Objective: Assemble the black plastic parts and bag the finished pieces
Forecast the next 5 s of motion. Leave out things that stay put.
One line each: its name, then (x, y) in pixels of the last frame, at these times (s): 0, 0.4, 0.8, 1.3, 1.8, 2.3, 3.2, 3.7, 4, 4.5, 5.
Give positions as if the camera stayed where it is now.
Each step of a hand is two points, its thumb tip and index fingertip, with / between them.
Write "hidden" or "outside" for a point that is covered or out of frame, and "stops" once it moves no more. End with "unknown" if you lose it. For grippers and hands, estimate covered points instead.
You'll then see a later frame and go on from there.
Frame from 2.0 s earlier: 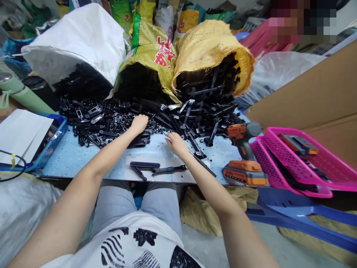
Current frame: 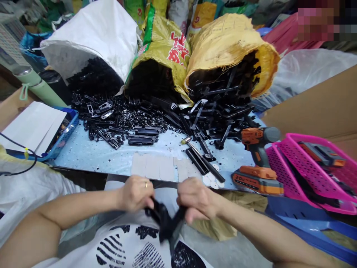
black plastic channel bar with hinged leg: (159, 214) (160, 211) (143, 148) (140, 151) stops
thin black plastic arm: (176, 222) (172, 215) hidden hidden hidden hidden hidden hidden hidden hidden hidden
black plastic channel bar: hidden hidden (171, 110) (171, 128) (159, 160) (154, 161) (145, 160) (143, 159) (146, 162) (146, 163) (140, 165)
small black slotted plastic piece: hidden hidden hidden (101, 119) (145, 157) (148, 157) hidden hidden hidden hidden hidden
thin black plastic arm: hidden hidden hidden hidden hidden hidden (202, 114) (172, 142) (159, 172) stops
right hand: (183, 213)/(181, 203) (151, 177)/(147, 164) (170, 115)/(173, 112) (167, 128)/(169, 124) (155, 159)/(152, 148) (152, 168)/(151, 152) (199, 115)/(202, 114) (175, 150)/(175, 145) (164, 180)/(166, 173) (162, 175)/(165, 170) (163, 173)/(165, 170)

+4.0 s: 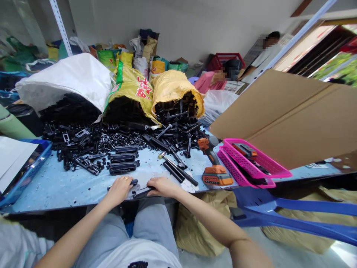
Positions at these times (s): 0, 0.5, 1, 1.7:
black plastic channel bar: (129, 183) (129, 183) (123, 187) (134, 184)
thin black plastic arm: (143, 191) (141, 189) (142, 188) (157, 188)
left hand: (131, 186)/(133, 181) (138, 185)/(137, 178) (140, 193)/(135, 184) (148, 147)/(148, 148)
right hand: (148, 196)/(149, 189) (146, 191)/(148, 187) (145, 188)/(148, 185) (159, 153)/(157, 153)

